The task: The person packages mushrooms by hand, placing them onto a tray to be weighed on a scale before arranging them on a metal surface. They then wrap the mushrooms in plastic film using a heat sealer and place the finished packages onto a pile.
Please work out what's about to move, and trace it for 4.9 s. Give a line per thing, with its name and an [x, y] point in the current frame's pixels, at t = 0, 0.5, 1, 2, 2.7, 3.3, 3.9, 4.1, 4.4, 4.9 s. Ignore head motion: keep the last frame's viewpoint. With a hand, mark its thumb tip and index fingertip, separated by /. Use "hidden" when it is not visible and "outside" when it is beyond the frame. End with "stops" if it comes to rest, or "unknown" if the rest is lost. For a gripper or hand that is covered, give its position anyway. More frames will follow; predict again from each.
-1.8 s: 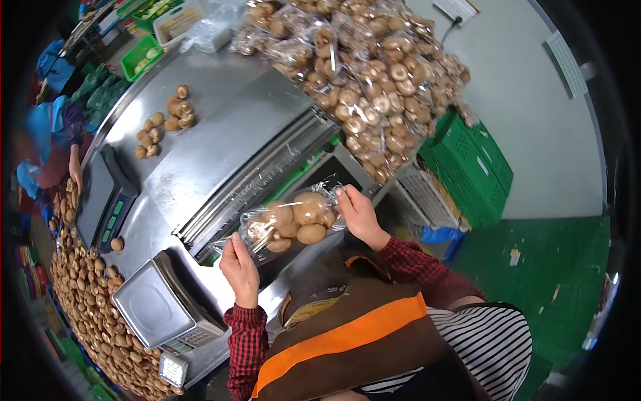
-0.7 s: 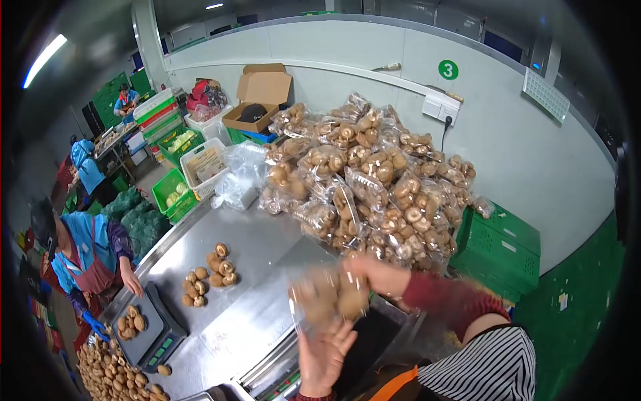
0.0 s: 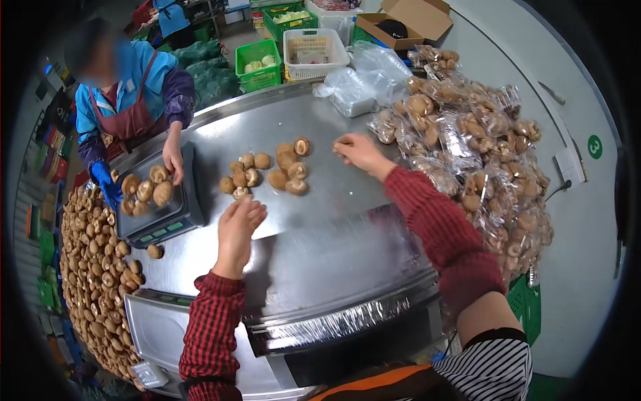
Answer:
clear tray of mushrooms: [146, 190] [232, 236] [332, 269] [334, 284] [323, 288] [358, 364] [397, 369] outside outside [530, 129]
left hand: [249, 202]/[256, 198] [237, 275]/[183, 264] [325, 304]/[302, 253] [251, 247]/[259, 248] [285, 298]/[273, 275] [302, 354]/[300, 366] [374, 354]/[371, 357] outside [384, 398]/[394, 400] [320, 285]/[327, 279]
right hand: [337, 142]/[337, 145] [262, 180]/[262, 188] [366, 252]/[365, 250] [416, 192]/[395, 196] [372, 256]/[373, 250] [416, 332]/[407, 337] [393, 362]/[389, 365] outside outside/[415, 390] [531, 144]/[526, 141]

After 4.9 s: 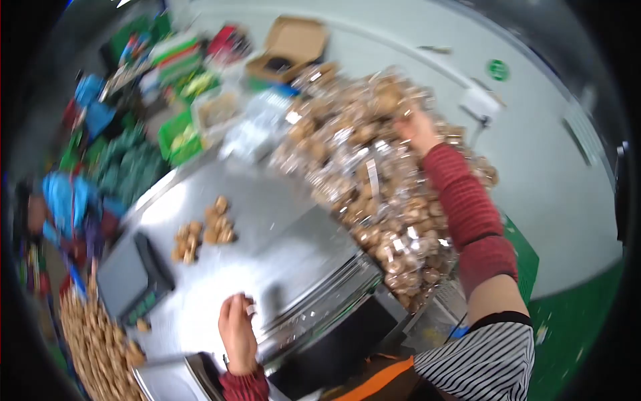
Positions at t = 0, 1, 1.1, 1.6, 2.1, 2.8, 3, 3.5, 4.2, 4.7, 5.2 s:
clear tray of mushrooms: [218, 223] [216, 226] [216, 226] [224, 220] [250, 288] [252, 299] [252, 299] [252, 301] [308, 354] [355, 354] [372, 392]
left hand: [233, 300]/[242, 296] [215, 237]/[221, 242] [214, 236]/[220, 240] [209, 230]/[209, 230] [226, 294]/[217, 285] [222, 366]/[228, 383] [151, 305]/[164, 288] [254, 329]/[224, 295] [265, 359]/[269, 369] [322, 343]/[315, 351] [339, 384]/[361, 388]
right hand: [403, 110]/[398, 110] [223, 206]/[222, 202] [218, 202]/[218, 198] [228, 201]/[237, 201] [270, 276]/[290, 266] [333, 292]/[344, 299] [282, 201]/[266, 209] [264, 256]/[278, 263] [350, 326]/[344, 337] [388, 328]/[383, 333] [392, 371]/[379, 361]

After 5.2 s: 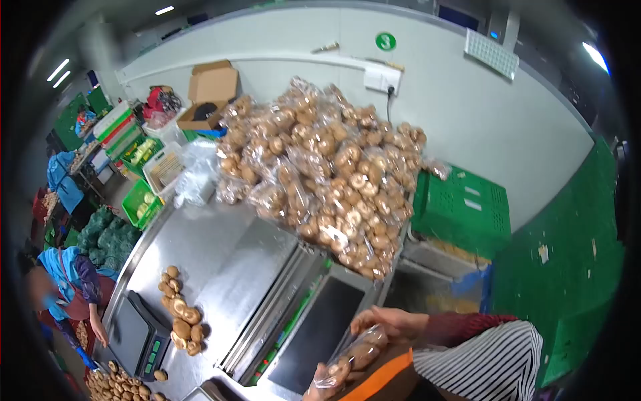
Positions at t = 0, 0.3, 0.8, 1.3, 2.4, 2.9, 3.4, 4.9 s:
clear tray of mushrooms: [353, 358] [297, 260] hidden hidden hidden hidden hidden hidden
clear tray of mushrooms: [185, 325] [185, 325] [185, 325] [206, 312] [203, 305] [232, 307] [230, 309] [347, 361]
left hand: [323, 359]/[346, 358] [266, 306]/[294, 292] [227, 346]/[225, 347] [217, 318]/[182, 317] [147, 336]/[157, 322] [238, 338]/[200, 312] [211, 336]/[212, 335] [317, 365]/[347, 363]
right hand: [362, 332]/[350, 328] [306, 226]/[302, 238] [207, 180]/[208, 186] [196, 314]/[192, 306] [225, 213]/[220, 224] [228, 265]/[240, 272] [237, 271]/[242, 275] [368, 323]/[346, 324]

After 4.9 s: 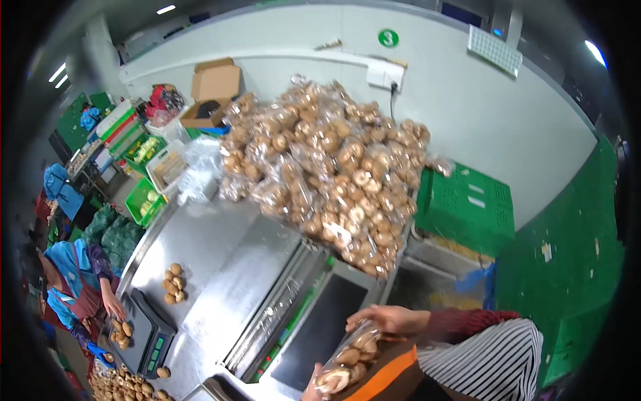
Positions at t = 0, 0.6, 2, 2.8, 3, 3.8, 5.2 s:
clear tray of mushrooms: [350, 359] [274, 91] hidden hidden hidden hidden hidden
clear tray of mushrooms: [174, 284] [174, 284] [233, 288] [225, 298] [225, 298] [225, 298] [336, 372]
left hand: [320, 362]/[350, 361] [190, 308]/[198, 302] [201, 299]/[211, 304] [174, 337]/[188, 336] [199, 295]/[205, 300] [218, 319]/[226, 324] [313, 360]/[343, 358]
right hand: [371, 320]/[349, 321] [283, 95]/[282, 102] [238, 264]/[244, 261] [249, 222]/[251, 234] [228, 235]/[227, 243] [247, 259]/[249, 261] [359, 333]/[347, 331]

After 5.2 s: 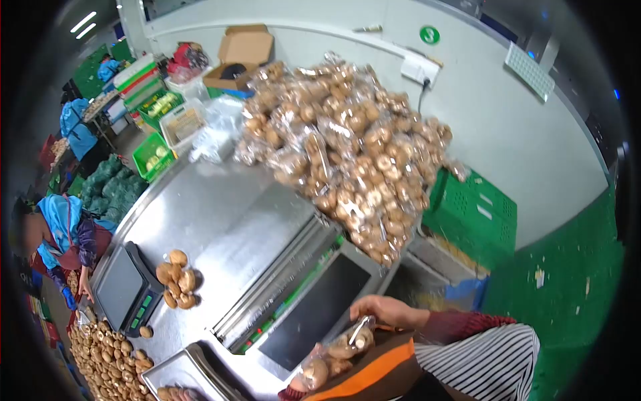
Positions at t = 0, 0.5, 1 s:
clear tray of mushrooms: [337, 354] [257, 84] hidden
left hand: [309, 338]/[341, 340] [210, 286]/[219, 284] [190, 292]/[154, 297]
right hand: [361, 316]/[348, 312] [278, 86]/[278, 96] [159, 254]/[152, 243]

